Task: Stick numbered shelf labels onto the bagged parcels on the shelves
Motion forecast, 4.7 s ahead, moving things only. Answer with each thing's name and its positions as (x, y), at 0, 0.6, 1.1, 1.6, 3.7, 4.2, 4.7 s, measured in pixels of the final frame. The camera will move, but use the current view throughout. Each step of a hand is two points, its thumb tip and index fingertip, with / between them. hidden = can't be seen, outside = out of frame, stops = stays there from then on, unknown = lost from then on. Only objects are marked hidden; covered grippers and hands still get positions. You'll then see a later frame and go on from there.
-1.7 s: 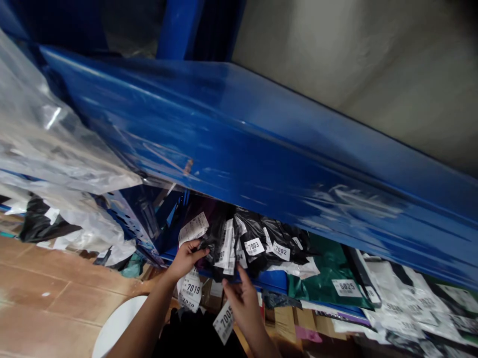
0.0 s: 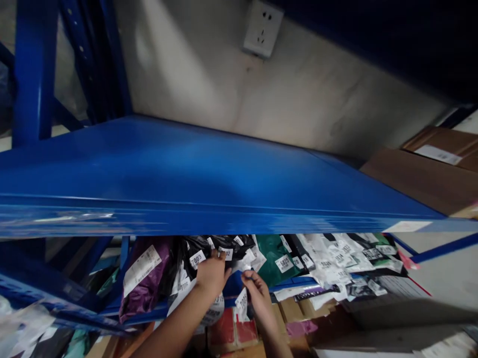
long white strip of numbered labels: (196, 301) (208, 315) (230, 339) (234, 311) (183, 170) (173, 190) (240, 169)
white number label 7005: (241, 303) (332, 236) stops
right hand: (243, 277)/(243, 280) (340, 229)/(358, 235) (287, 279)/(297, 260) (275, 296)/(240, 295) (356, 152)/(342, 139) unknown

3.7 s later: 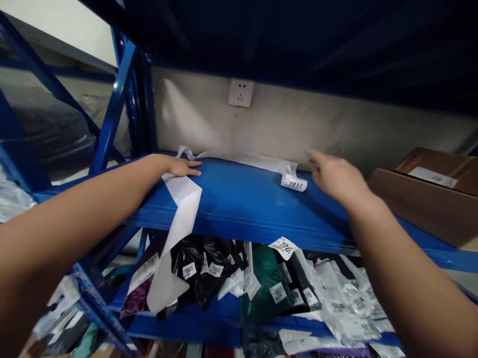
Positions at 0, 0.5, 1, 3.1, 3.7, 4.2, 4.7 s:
long white strip of numbered labels: (187, 189) (170, 202) (222, 189) (227, 192) stops
black bagged parcel labelled 7002: (214, 262) (214, 262) (214, 262) hidden (211, 275) (219, 275) (220, 274)
left hand: (199, 170)/(193, 167) (212, 162)/(207, 160) (233, 288)/(234, 280) (190, 273)/(194, 277) (220, 294)/(228, 287) (191, 284)/(198, 277) (190, 286)/(197, 277)
right hand: (309, 176)/(300, 165) (106, 306)/(117, 306) (260, 154)/(260, 148) unknown

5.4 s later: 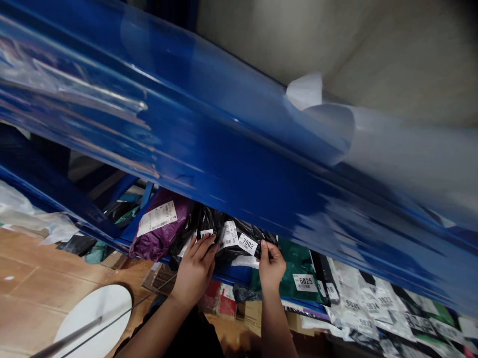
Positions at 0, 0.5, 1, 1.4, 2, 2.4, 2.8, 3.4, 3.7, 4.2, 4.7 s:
black bagged parcel labelled 7003: (206, 228) (207, 225) (206, 225) (208, 226) (206, 231) (211, 230) (210, 226) (217, 226) (218, 226) (220, 222) (219, 221)
left hand: (210, 253)/(219, 245) (209, 252)/(218, 244) (201, 247)/(206, 240) (187, 244)/(201, 233) (199, 221)/(195, 222) (202, 231)/(205, 226) (201, 243)/(206, 228) (202, 243)/(204, 228) (199, 245)/(201, 228) (197, 247)/(201, 230) (191, 246)/(201, 230)
right hand: (263, 243)/(260, 243) (263, 238)/(259, 244) (265, 240)/(265, 242) (211, 244)/(219, 232) (211, 262)/(212, 241) (223, 250)/(227, 236) (217, 229)/(218, 226) (233, 234)/(232, 238) stops

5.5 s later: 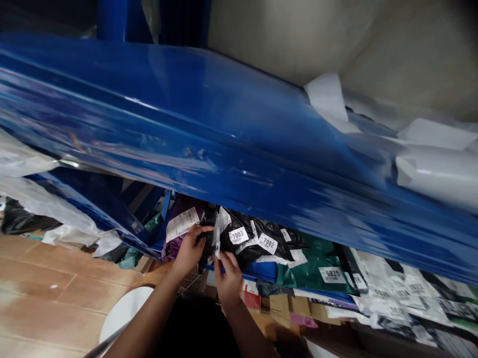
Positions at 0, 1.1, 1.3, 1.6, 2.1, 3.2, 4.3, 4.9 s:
black bagged parcel with white shipping label: (208, 230) (195, 228) (194, 229) (194, 228) (203, 232) stops
left hand: (203, 237)/(213, 229) (193, 233)/(202, 223) (192, 234)/(202, 224) (194, 235)/(203, 224) (219, 261)/(219, 234) (209, 256)/(212, 245) (204, 254)/(215, 245) (217, 262)/(219, 259)
right hand: (217, 257)/(214, 249) (231, 250)/(231, 251) (231, 250)/(232, 251) (232, 251)/(232, 253) (231, 255)/(234, 256) (235, 251)/(239, 251) (234, 256)/(234, 253) (236, 255)/(237, 252)

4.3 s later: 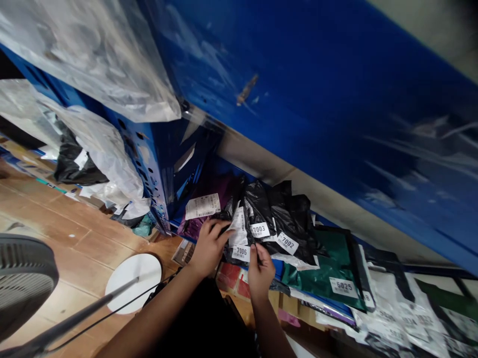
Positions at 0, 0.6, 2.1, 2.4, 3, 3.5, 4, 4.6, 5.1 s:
black bagged parcel labelled 7006: (240, 239) (241, 239) (241, 240) (241, 239) (240, 242) (242, 243) (240, 245) stops
left hand: (224, 239)/(236, 232) (234, 248)/(236, 246) (236, 246)/(238, 243) (236, 249)/(237, 251) (240, 257)/(242, 260) (235, 259)/(238, 254) (230, 261)/(232, 264) (233, 260)/(232, 263) (233, 256)/(231, 256)
right hand: (252, 247)/(250, 244) (254, 246)/(253, 243) (250, 241)/(233, 235) (246, 238)/(234, 234) (244, 240)/(233, 236) (249, 247)/(239, 243) (244, 266)/(236, 262) (234, 257)/(237, 261) (236, 256)/(236, 262)

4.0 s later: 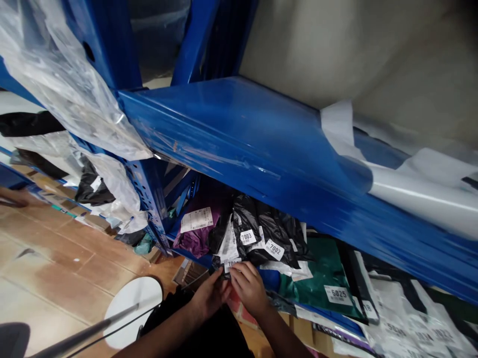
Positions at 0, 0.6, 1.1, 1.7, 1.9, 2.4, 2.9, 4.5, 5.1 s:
left hand: (223, 272)/(224, 273) (225, 270)/(224, 273) (225, 266)/(223, 266) (226, 260)/(225, 264) (226, 261)/(224, 264) (231, 266)/(225, 271) (229, 261)/(230, 266) unknown
right hand: (233, 274)/(226, 271) (224, 266)/(227, 270) (225, 264)/(226, 271) (229, 266)/(228, 273) (230, 269)/(230, 275) (230, 269)/(225, 271) (232, 271)/(233, 277) (247, 267)/(244, 275) (239, 284)/(252, 256)

